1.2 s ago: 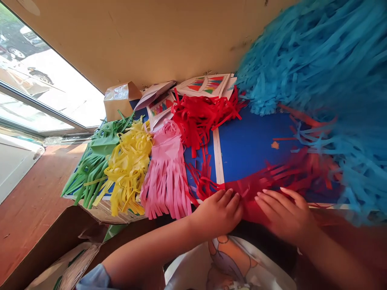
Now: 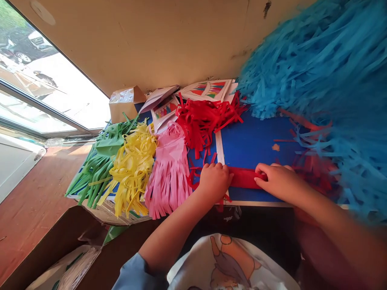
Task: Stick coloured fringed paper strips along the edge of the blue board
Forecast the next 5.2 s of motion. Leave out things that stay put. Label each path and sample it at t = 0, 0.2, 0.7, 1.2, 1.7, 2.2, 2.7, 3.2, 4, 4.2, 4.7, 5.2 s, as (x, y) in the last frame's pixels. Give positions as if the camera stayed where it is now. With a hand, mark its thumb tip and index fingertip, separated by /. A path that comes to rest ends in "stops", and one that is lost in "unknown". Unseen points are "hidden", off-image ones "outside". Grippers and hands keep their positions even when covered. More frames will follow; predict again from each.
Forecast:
red fringed tissue paper strip: (244, 178) (244, 176) (242, 176) (243, 175) (245, 174) (242, 175) (248, 175) (244, 176) (245, 174) (248, 173) (248, 172) (248, 170)
left hand: (232, 174)/(224, 173) (231, 170)/(223, 170) (226, 170)/(223, 170) (223, 171)/(224, 171) (258, 209)/(254, 178) (206, 184)/(201, 173) (262, 210)/(245, 173) (248, 213)/(237, 173) (245, 200)/(233, 172) (238, 173)/(231, 170) (234, 168)/(233, 168) (240, 184)/(241, 178)
right hand: (258, 176)/(258, 177) (260, 173)/(261, 179) (258, 170)/(260, 178) (259, 169)/(261, 175) (261, 166)/(263, 165) (262, 165)/(263, 166) (260, 166)/(263, 166) (261, 167)/(260, 167) (243, 189)/(256, 163) (247, 188)/(262, 163) (251, 186)/(251, 171) (253, 184)/(247, 179)

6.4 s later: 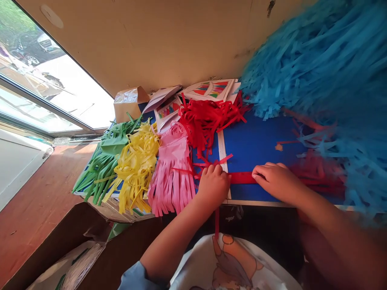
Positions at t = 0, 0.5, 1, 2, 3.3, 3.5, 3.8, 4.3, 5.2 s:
red fringed tissue paper strip: (243, 178) (241, 176) (242, 176) (242, 177) (249, 187) (246, 182) (248, 178) (248, 177) (252, 175)
left hand: (230, 176)/(225, 178) (228, 175)/(224, 176) (227, 174)/(221, 176) (226, 173)/(220, 175) (235, 193)/(231, 190) (235, 188)/(230, 188) (236, 182)/(230, 178) (232, 175)/(228, 178) (272, 219)/(257, 179)
right hand: (255, 173)/(256, 180) (252, 170)/(252, 173) (255, 169)/(256, 175) (253, 175)/(245, 169) (265, 197)/(260, 197) (261, 191)/(259, 193) (267, 179)/(266, 185) (262, 170)/(267, 175) (268, 170)/(266, 168)

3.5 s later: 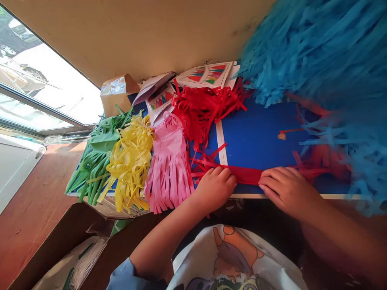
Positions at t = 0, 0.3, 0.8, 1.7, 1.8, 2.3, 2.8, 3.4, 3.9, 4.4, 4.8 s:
red fringed tissue paper strip: (248, 176) (250, 171) (250, 170) (254, 167) (253, 169) (258, 168) (250, 170) (253, 170) (250, 167) stops
left hand: (236, 182)/(231, 182) (237, 176)/(231, 172) (233, 169)/(228, 172) (275, 213)/(259, 172) (258, 200)/(244, 166) (256, 188)/(246, 158) (245, 194)/(236, 168) (245, 197)/(236, 168) (240, 174)/(239, 174) (235, 169)/(231, 170) (231, 166)/(227, 169)
right hand: (264, 185)/(261, 186) (270, 172)/(268, 178) (264, 162)/(269, 167) (270, 162)/(268, 160) (271, 163)/(269, 161) (270, 162)/(268, 160) (266, 161)/(269, 155) (260, 190)/(265, 161) (256, 175)/(250, 174) (259, 166)/(256, 168) (262, 162)/(263, 167)

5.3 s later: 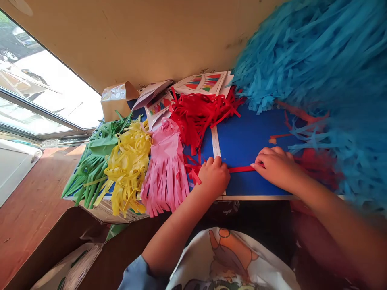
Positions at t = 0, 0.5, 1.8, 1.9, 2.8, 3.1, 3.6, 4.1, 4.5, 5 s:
red fringed tissue paper strip: (241, 169) (244, 168) (243, 166) (243, 167) (248, 185) (246, 194) (243, 197) stops
left hand: (226, 169)/(222, 172) (227, 170)/(226, 170) (228, 179)/(232, 171) (225, 181)/(229, 171) (242, 196)/(243, 184) (237, 201)/(238, 197) (232, 200)/(230, 199) (226, 198)/(224, 196) (223, 197)/(221, 197) (218, 195)/(217, 198)
right hand: (253, 163)/(258, 169) (256, 162)/(259, 160) (248, 183)/(253, 162) (247, 180)/(257, 162) (252, 195)/(250, 184) (257, 199)/(252, 199) (259, 198)/(254, 201) (257, 193)/(258, 199) (265, 194)/(266, 200) (268, 195)/(269, 201)

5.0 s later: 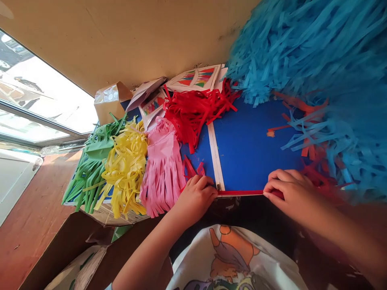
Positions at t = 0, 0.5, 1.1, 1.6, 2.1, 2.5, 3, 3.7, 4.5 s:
red fringed tissue paper strip: (241, 193) (242, 192) (242, 192) (249, 191) (243, 192) (240, 191) (250, 192) (246, 195) (266, 218)
left hand: (216, 193)/(216, 196) (216, 191)/(216, 194) (217, 189)/(215, 189) (233, 203)/(243, 191) (216, 205)/(227, 190) (221, 207)/(226, 190) (238, 197)/(241, 189) (238, 197)/(241, 189) (261, 203)/(273, 200)
right hand: (267, 190)/(269, 196) (268, 188)/(269, 196) (270, 185)/(272, 194) (267, 184)/(265, 184) (261, 183)/(257, 175) (243, 207)/(244, 187) (262, 198)/(256, 185) (259, 201)/(249, 197) (266, 210)/(257, 213)

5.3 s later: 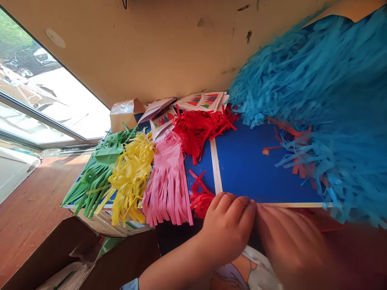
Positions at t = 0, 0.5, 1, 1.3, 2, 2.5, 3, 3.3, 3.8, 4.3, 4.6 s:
red fringed tissue paper strip: (254, 208) (255, 226) (255, 235) (254, 232) (252, 215) (222, 211) (223, 207) (222, 208) (222, 198) (218, 194) (217, 191)
left hand: (249, 212)/(254, 199) (251, 213)/(260, 209) (249, 208)/(260, 207) (249, 209)/(256, 202) (251, 204)/(255, 206) (221, 179)/(223, 181) (218, 180)/(220, 182) (217, 181)/(219, 182) (224, 161)/(226, 163) (225, 159)/(226, 159) (225, 154)/(224, 157)
right hand: (262, 220)/(253, 212) (257, 216)/(249, 218) (256, 215)/(253, 219) (253, 212)/(252, 215) (264, 199)/(258, 202) (266, 139)/(265, 139) (261, 122)/(264, 119) (263, 127)/(261, 126) (252, 144)/(253, 144) (229, 154)/(228, 156) (226, 152)/(230, 151)

